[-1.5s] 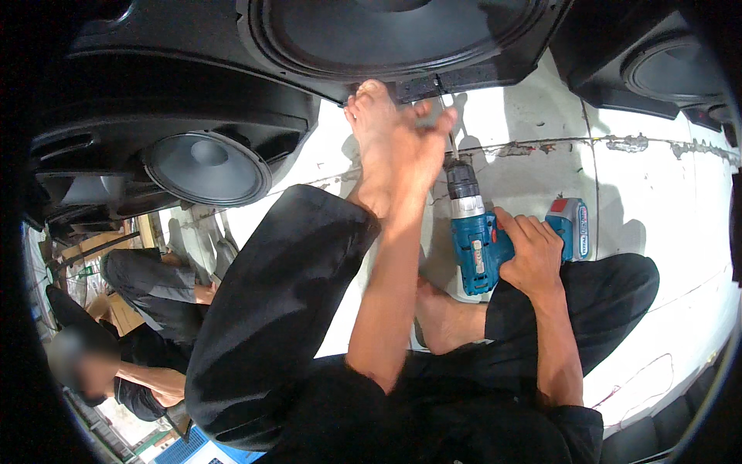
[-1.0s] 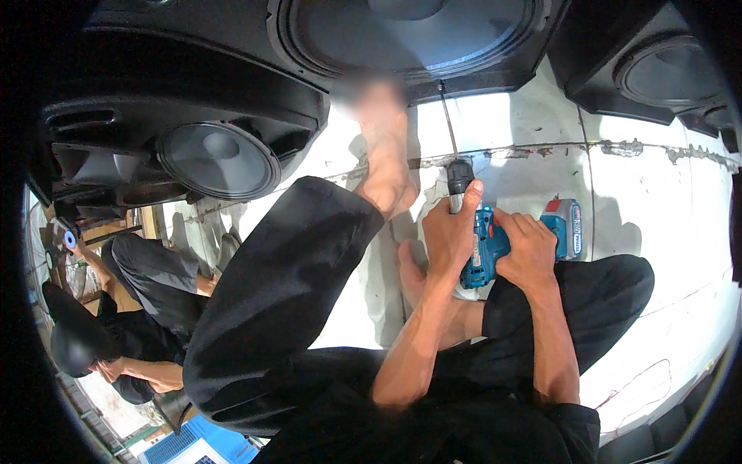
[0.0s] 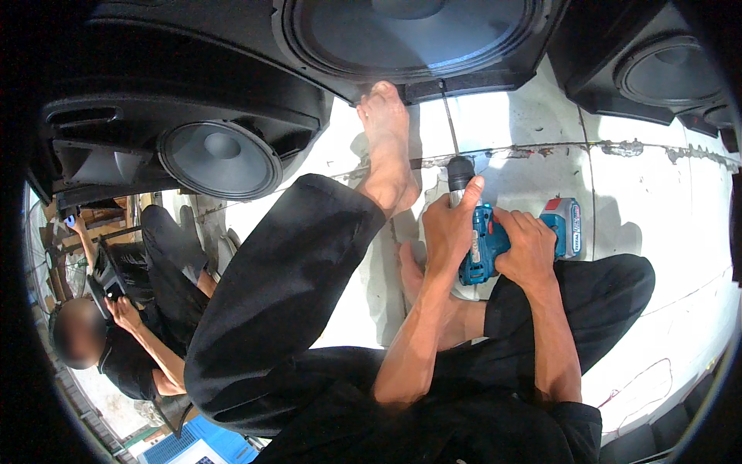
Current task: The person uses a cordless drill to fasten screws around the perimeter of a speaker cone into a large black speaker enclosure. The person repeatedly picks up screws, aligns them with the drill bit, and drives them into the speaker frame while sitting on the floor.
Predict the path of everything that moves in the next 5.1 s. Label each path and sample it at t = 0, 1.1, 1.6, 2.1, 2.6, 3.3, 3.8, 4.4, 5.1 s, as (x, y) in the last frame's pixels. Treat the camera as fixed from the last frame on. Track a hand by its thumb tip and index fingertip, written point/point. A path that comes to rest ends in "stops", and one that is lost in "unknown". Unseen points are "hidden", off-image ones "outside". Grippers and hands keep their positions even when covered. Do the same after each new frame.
blue cordless drill: (485, 233) (481, 225) (479, 222) (476, 221) (474, 222) (478, 213) (481, 214) (559, 277) (590, 328)
large black speaker cabinet: (408, 32) (408, 32) (408, 32) (408, 32) (408, 32) (408, 32) (408, 32) (408, 32) outside
left hand: (478, 178)/(471, 215) (473, 171)/(468, 201) (472, 170)/(466, 196) (470, 166)/(465, 192) (467, 165)/(465, 197) (470, 156)/(467, 190) (472, 154)/(468, 188) unknown
right hand: (508, 245)/(498, 214) (505, 238)/(496, 208) (504, 238)/(495, 199) (502, 237)/(494, 202) (503, 238)/(494, 205) (508, 227)/(497, 194) (511, 221)/(501, 195) (583, 310)/(586, 272) (584, 348)/(600, 342)

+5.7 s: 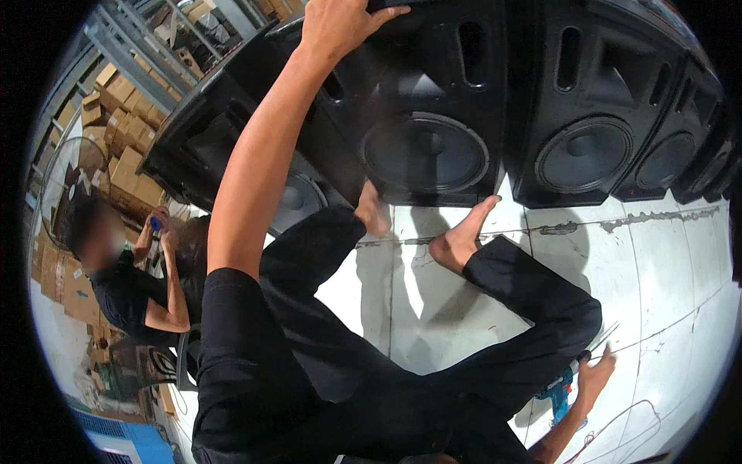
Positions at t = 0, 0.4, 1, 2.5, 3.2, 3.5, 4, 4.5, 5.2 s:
blue cordless drill: (561, 385) hidden hidden (383, 352) (556, 377) (561, 377) (568, 378) (575, 380) (472, 325)
large black speaker cabinet: (422, 107) (420, 108) (418, 118) (416, 152) stops
left hand: (397, 13)/outside (346, 20)/(308, 5) (340, 36)/(301, 23) (285, 138)/(250, 118) (312, 343)/(308, 341) (311, 339)/(308, 337) (301, 339)/(304, 336) (302, 339)/(303, 338) (293, 338)/(295, 334)
right hand: (584, 360)/(606, 342) (474, 123)/(505, 114) (482, 87)/(512, 85) (555, 136)/(570, 119) (560, 400)/(582, 365) (564, 396)/(587, 365) (566, 392)/(589, 372) (525, 383)/(539, 355) (449, 369)/(448, 335)

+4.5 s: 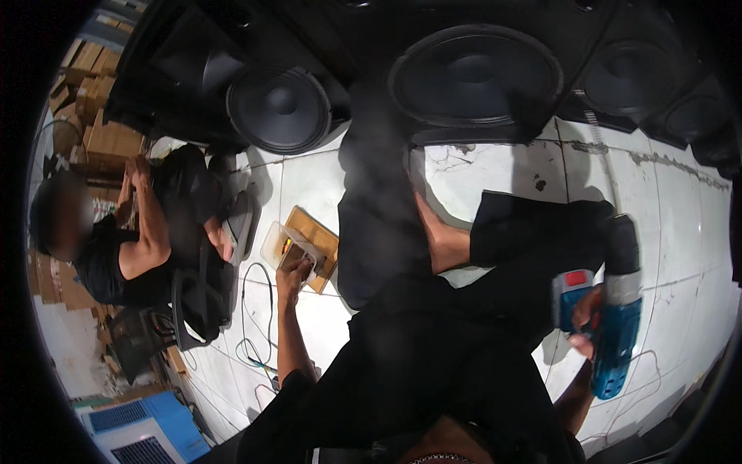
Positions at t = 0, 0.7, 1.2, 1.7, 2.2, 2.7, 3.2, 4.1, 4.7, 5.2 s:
blue cordless drill: (617, 321) (526, 245) (560, 285) (569, 325) (568, 330) (572, 328) (566, 331) (478, 335) stops
small black screw: hidden hidden (318, 187) (404, 150) (486, 136) (499, 137) (509, 137) (539, 68) (537, 61) (542, 59)
left hand: (306, 263)/(307, 261) (297, 264)/(298, 259) (313, 188)/(318, 194) (388, 141)/(391, 151) (475, 133)/(481, 133) (490, 132)/(494, 131) (506, 134)/(506, 134) (528, 61)/(548, 72) (526, 55)/(546, 67) (531, 54)/(551, 65)
right hand: (575, 321)/(590, 288) (500, 301)/(492, 256) (513, 281)/(505, 276) (525, 347)/(522, 289) (562, 340)/(553, 294) (578, 328)/(561, 292) (572, 331)/(562, 288) (481, 303)/(523, 277) (527, 266)/(532, 253) (499, 280)/(521, 268)

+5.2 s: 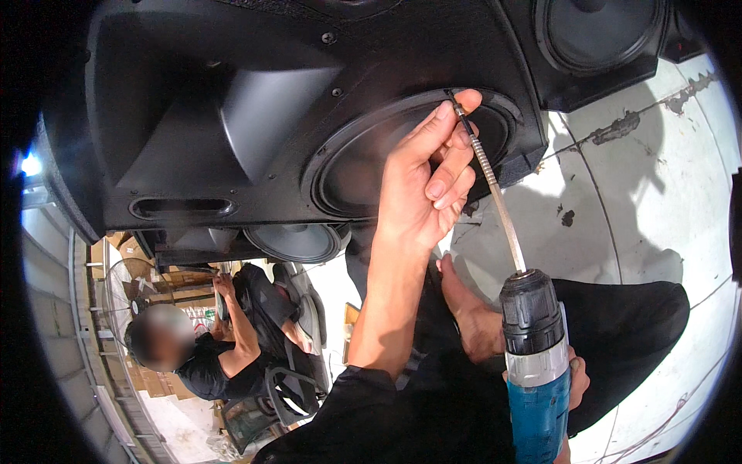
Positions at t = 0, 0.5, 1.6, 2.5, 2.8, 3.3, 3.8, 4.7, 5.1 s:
blue cordless drill: (539, 384) (544, 377) (539, 381) (537, 376) (539, 373) (533, 368) (538, 370) (531, 349) (606, 378)
small black screw: (453, 102) (453, 100) (446, 100) (446, 99) (448, 98) (444, 100) (446, 94) (432, 90) hidden
left hand: (433, 108)/(472, 100) (434, 103)/(475, 95) (426, 110)/(467, 100) (428, 106)/(466, 102) (428, 105)/(467, 101) (453, 196)/(468, 180) (499, 417)/(560, 410) (489, 392)/(550, 387) (443, 260)/(436, 248)
right hand: (507, 375)/(544, 347) (539, 355)/(540, 349) (526, 363)/(528, 351) (532, 355)/(527, 352) (532, 353)/(527, 352) (535, 345)/(530, 351) (507, 372)/(540, 333) (531, 356)/(556, 326) (553, 396)/(616, 358)

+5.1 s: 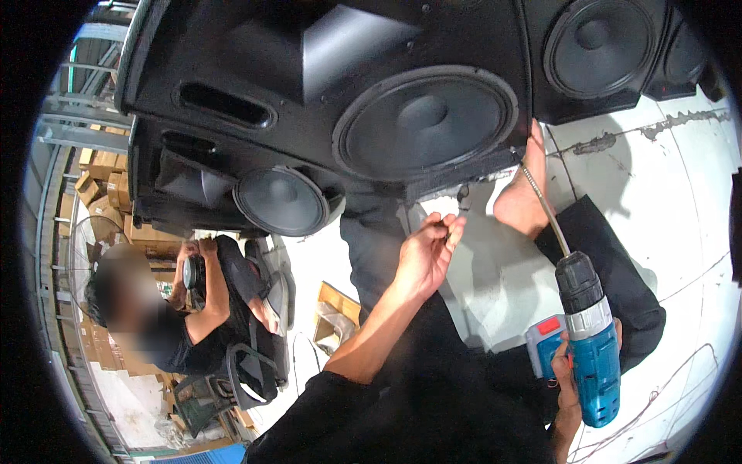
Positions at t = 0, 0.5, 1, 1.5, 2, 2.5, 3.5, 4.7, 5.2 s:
blue cordless drill: (591, 340) (559, 375) (569, 368) (575, 364) (572, 363) (574, 370) (561, 338) (536, 309) (535, 313)
small black screw: hidden (419, 216) (422, 208) (424, 205) (427, 201) (443, 202) (506, 153) (508, 113) (509, 113)
small black screw: hidden hidden (438, 215) (434, 218) (440, 208) hidden hidden (500, 139) (501, 139)
left hand: (442, 227)/(438, 216) (403, 197)/(411, 185) (410, 190)/(434, 183) (410, 190)/(434, 192) (429, 207)/(432, 189) (432, 201)/(428, 176) (488, 149)/(497, 136) (498, 113)/(514, 117) (497, 111)/(515, 116)
right hand: (544, 358)/(597, 324) (517, 394)/(568, 349) (527, 387)/(577, 344) (535, 384)/(583, 334) (533, 385)/(579, 337) (532, 385)/(584, 342) (519, 351)/(546, 317) (498, 322)/(525, 288) (488, 325)/(525, 291)

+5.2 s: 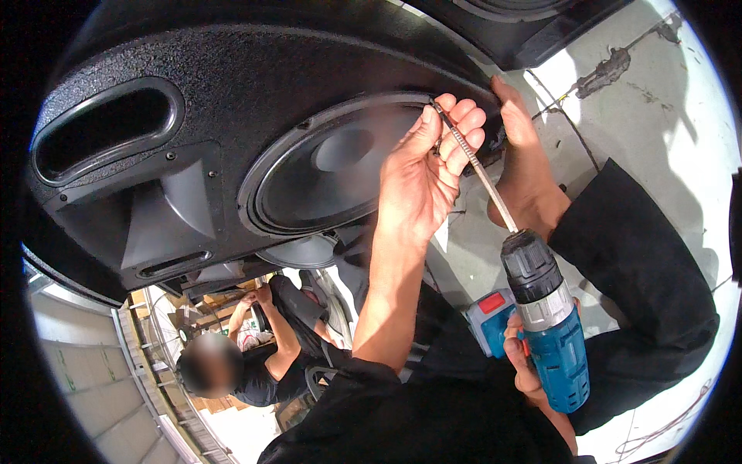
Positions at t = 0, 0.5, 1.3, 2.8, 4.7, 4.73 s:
blue cordless drill: (552, 332) (549, 331) (545, 326) (549, 298) (562, 359) (564, 354)
small black screw: (437, 148) (437, 147) (436, 150) hidden (440, 197) (448, 194)
left hand: (415, 112)/(446, 102) (415, 113)/(444, 103) (419, 114)/(445, 104) (549, 395)/(585, 347) (423, 183)/(439, 174) (431, 178)/(447, 169)
right hand: (494, 352)/(539, 305) (494, 348)/(536, 303) (492, 347)/(537, 302) (543, 301)/(554, 277) (560, 358)/(570, 336) (565, 352)/(570, 333)

